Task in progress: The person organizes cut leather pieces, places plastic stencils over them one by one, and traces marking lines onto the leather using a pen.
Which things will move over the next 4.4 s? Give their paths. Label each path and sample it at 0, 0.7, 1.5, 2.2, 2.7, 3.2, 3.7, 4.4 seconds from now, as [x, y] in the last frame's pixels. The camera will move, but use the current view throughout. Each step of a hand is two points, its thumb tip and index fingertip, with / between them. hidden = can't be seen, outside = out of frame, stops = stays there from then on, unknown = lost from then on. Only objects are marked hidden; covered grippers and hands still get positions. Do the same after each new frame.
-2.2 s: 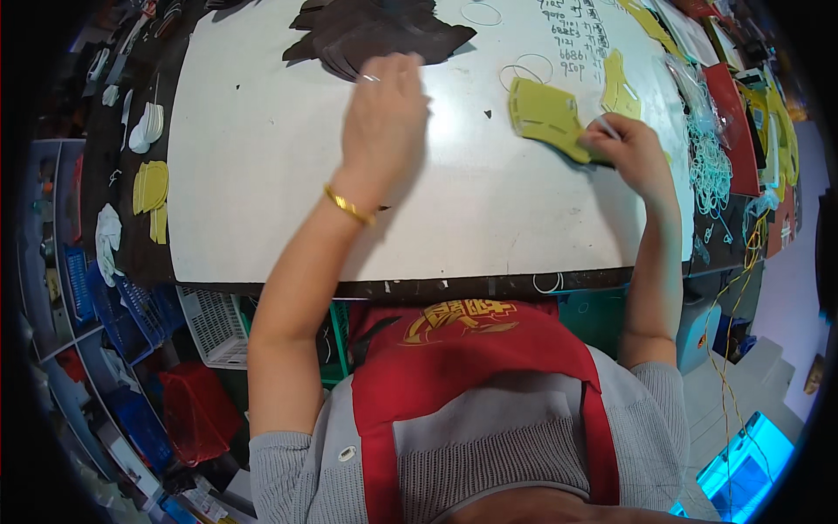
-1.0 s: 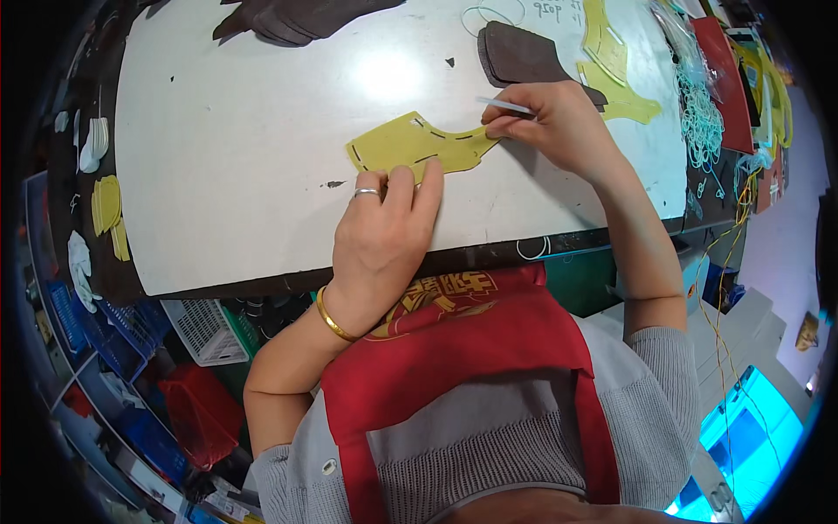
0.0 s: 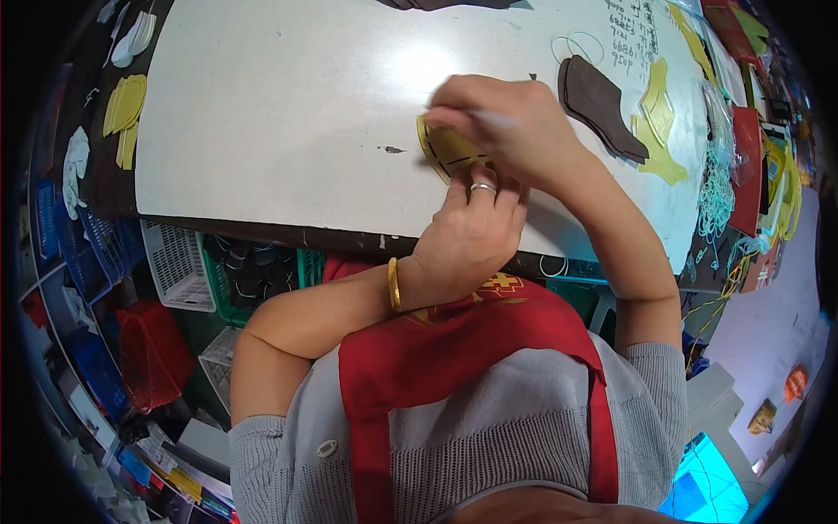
yellow plastic stencil: [452, 148] [468, 139] [466, 135] [494, 124] [474, 143] [479, 143] [437, 127] [469, 141]
white marking pen: [482, 117] [554, 111] [512, 127] [584, 145] [545, 156] [557, 164] [471, 131] [535, 170]
dark brown leather piece: hidden hidden hidden [481, 165] [495, 182] hidden hidden hidden
left hand: [499, 220]/[517, 174] [497, 200]/[516, 168] [488, 181]/[507, 166] [450, 188]/[461, 175] [448, 190]/[471, 168] [455, 195]/[501, 170] [488, 225]/[505, 185] [498, 222]/[507, 185]
right hand: [439, 118]/[445, 111] [521, 111]/[511, 114] [530, 141]/[538, 134] [555, 137]/[550, 131] [531, 157]/[530, 147] [555, 157]/[562, 145] [442, 154]/[457, 151] [503, 155]/[513, 151]

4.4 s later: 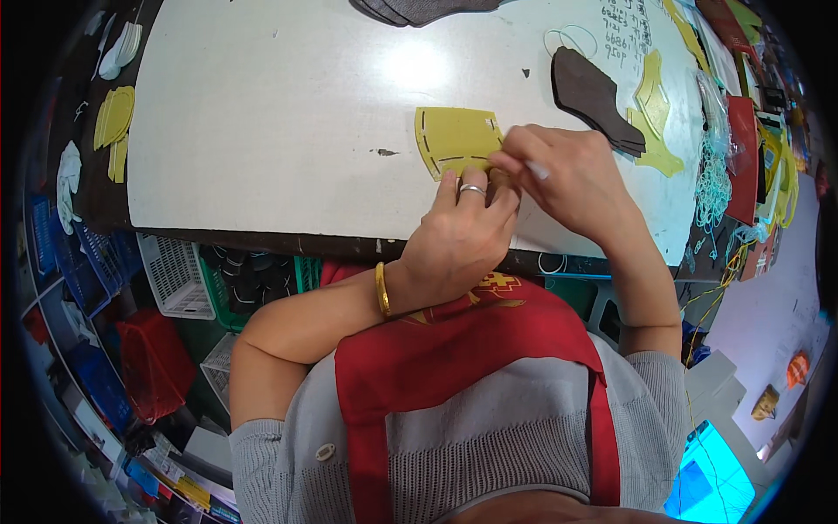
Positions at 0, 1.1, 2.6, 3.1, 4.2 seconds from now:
yellow plastic stencil: [463, 140] [465, 134] [470, 144] [433, 139] [459, 144]
white marking pen: [532, 168] [510, 138] [560, 150] [503, 123] [532, 126]
left hand: [495, 221]/[503, 184] [479, 183]/[501, 162] [445, 193]/[493, 165] [485, 215]/[504, 173] [504, 209]/[514, 176]
right hand: [499, 154]/[509, 150] [523, 151]/[531, 141] [544, 160]/[548, 146] [462, 150]/[469, 143] [507, 121]/[513, 122]

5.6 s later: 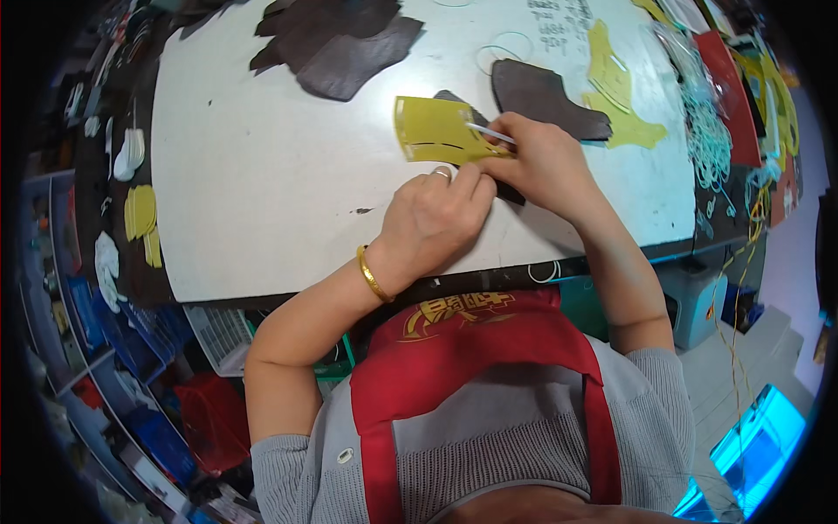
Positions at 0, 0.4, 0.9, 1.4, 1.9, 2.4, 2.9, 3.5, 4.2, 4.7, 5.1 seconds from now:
yellow plastic stencil: [443, 132] [415, 146] [522, 79] [424, 189] [426, 187] [429, 186] [427, 187] [398, 187] [415, 201] [422, 184] [425, 185]
white marking pen: [491, 134] [460, 124] [618, 111] [487, 180] [491, 170] [512, 155] [554, 140] [415, 175] [406, 184] [475, 202] [485, 139]
dark brown leather piece: [484, 151] [432, 114] [523, 122] [539, 98] stops
dark brown leather piece: [356, 62] [356, 62] [432, 178] [455, 216] [460, 217] [462, 214] hidden hidden hidden hidden hidden
left hand: [466, 198]/[475, 186] [464, 184]/[473, 169] [402, 219]/[415, 200] [410, 241]/[415, 219] [414, 237]/[423, 206] [412, 239]/[437, 202] [449, 244]/[460, 205] [473, 254]/[470, 212] [477, 249]/[469, 217] [476, 248]/[470, 217] [468, 236]/[484, 205]
right hand: [483, 164]/[491, 141] [474, 150]/[482, 125] [570, 110]/[562, 110] [470, 187]/[470, 177] [472, 187]/[472, 182] [502, 180]/[502, 166] [508, 144]/[515, 134] [380, 215]/[400, 198] [378, 181]/[392, 173] [441, 200]/[451, 188] [450, 150]/[456, 149]

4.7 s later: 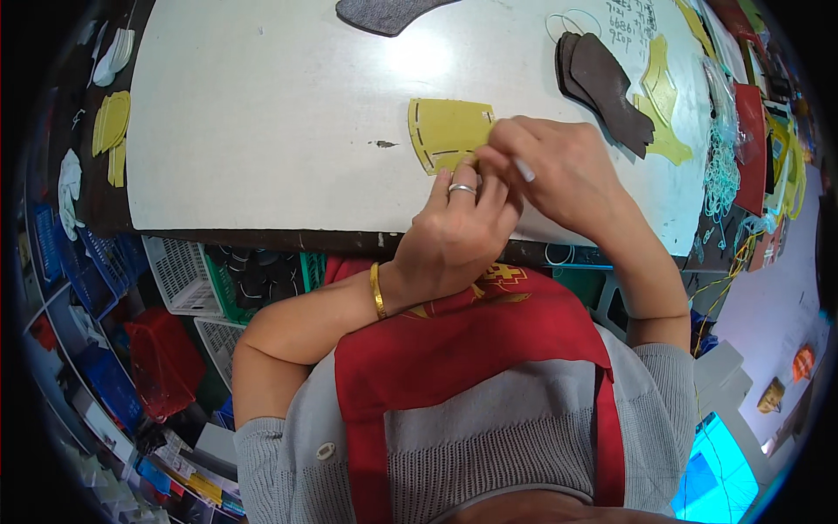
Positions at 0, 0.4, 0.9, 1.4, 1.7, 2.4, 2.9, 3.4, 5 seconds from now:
yellow plastic stencil: [457, 132] [462, 134] [467, 142] [465, 141] [465, 138] [601, 75] [480, 138] [460, 142] [458, 142]
white marking pen: [521, 168] [544, 106] [611, 146] [586, 153] [614, 150] [663, 131] [570, 134] [528, 137] [554, 144]
dark brown leather piece: hidden hidden hidden hidden hidden [581, 111] [602, 83] stops
dark brown leather piece: [389, 13] [389, 13] [389, 13] [389, 13] [389, 13] [463, 90] [426, 151] [495, 179] hidden
dark brown leather piece: hidden hidden hidden hidden hidden [450, 47] [466, 79] stops
left hand: [500, 217]/[502, 182] [495, 201]/[519, 173] [486, 192]/[527, 168] [481, 190]/[528, 167] [478, 189]/[525, 163] [425, 130]/[439, 107] [429, 200]/[439, 184] [442, 200]/[459, 173] [494, 211]/[501, 175]
right hand: [485, 155]/[496, 146] [508, 105]/[508, 106] [574, 140]/[569, 143] [554, 147]/[550, 148] [566, 149]/[574, 147] [629, 114]/[621, 108] [531, 137]/[529, 126] [508, 143]/[512, 128] [495, 152]/[508, 139]

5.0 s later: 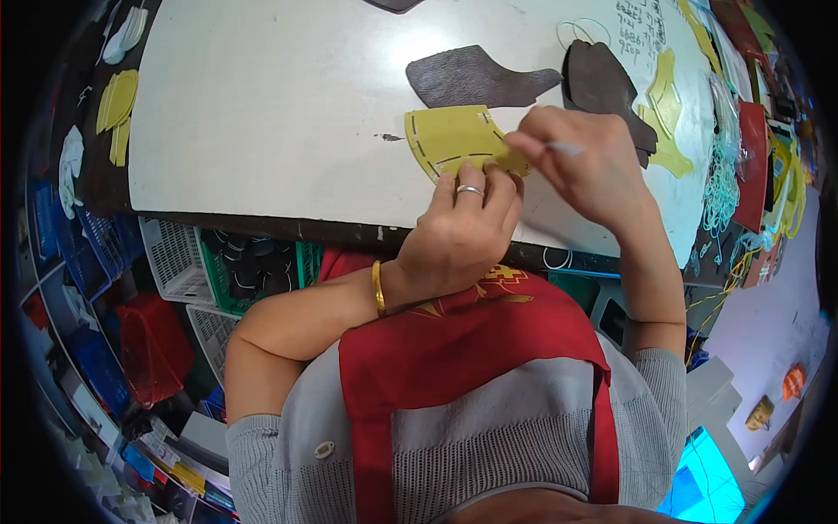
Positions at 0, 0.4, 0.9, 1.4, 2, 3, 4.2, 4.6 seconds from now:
yellow plastic stencil: [462, 140] [453, 137] [465, 137] [608, 86] [466, 145] [431, 128] [463, 141] [463, 138]
white marking pen: [558, 147] [537, 127] [573, 101] [683, 144] [546, 172] [467, 141] [591, 165] [575, 157]
dark brown leather piece: hidden hidden hidden [607, 130] [619, 89] stops
dark brown leather piece: [471, 77] [471, 77] [471, 77] [479, 133] [492, 187] hidden hidden hidden
left hand: [494, 211]/[503, 175] [499, 197]/[495, 180] [481, 184]/[508, 162] [447, 168]/[462, 140] [437, 193]/[460, 169] [485, 227]/[500, 193] [495, 197]/[503, 180] [486, 186]/[510, 167]
right hand: [499, 151]/[513, 140] [504, 125]/[516, 120] [551, 123]/[558, 125] [649, 127]/[642, 121] [525, 163]/[524, 152] [435, 158]/[449, 155] [553, 156]/[569, 155] [533, 138]/[538, 133]

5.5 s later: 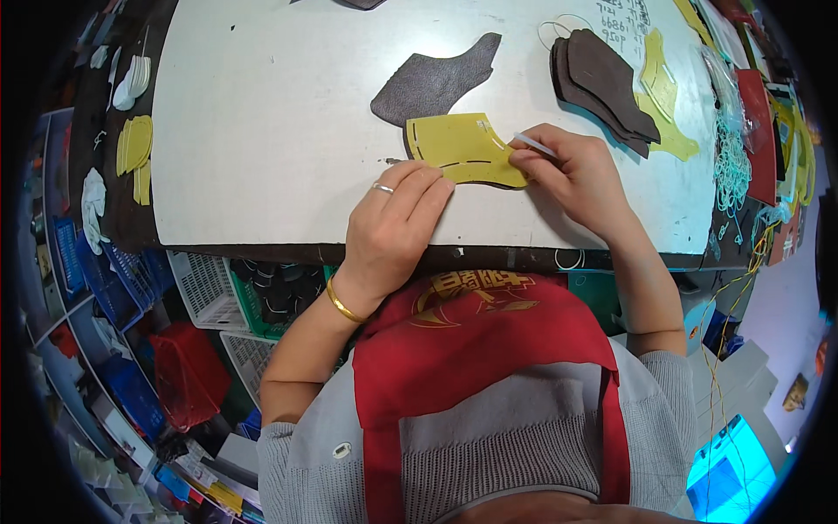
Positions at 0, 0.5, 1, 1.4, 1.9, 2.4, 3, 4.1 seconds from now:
yellow plastic stencil: [465, 148] [462, 150] [460, 151] [441, 166] [460, 149] [456, 151] [501, 121] [467, 157]
white marking pen: [534, 145] [568, 131] [598, 130] [439, 139] [559, 144] [559, 150] [575, 158] [570, 137]
dark brown leather piece: [412, 147] [494, 187] hidden hidden hidden hidden [522, 166] [597, 80]
dark brown leather piece: [432, 83] [432, 83] [432, 83] [432, 83] [432, 83] [432, 83] [432, 83] [493, 193]
left hand: [437, 200]/[445, 182] [438, 203]/[470, 168] [472, 214]/[488, 174] [490, 226]/[500, 181] [493, 219]/[502, 177] [487, 202]/[512, 171] [477, 175]/[485, 149] [435, 207]/[465, 172]
right hand: [520, 159]/[516, 150] [542, 156]/[544, 147] [550, 127]/[561, 113] [413, 147]/[424, 136] [509, 148]/[516, 141] [527, 149]/[542, 145] [562, 153]/[566, 143] [545, 162]/[544, 145]

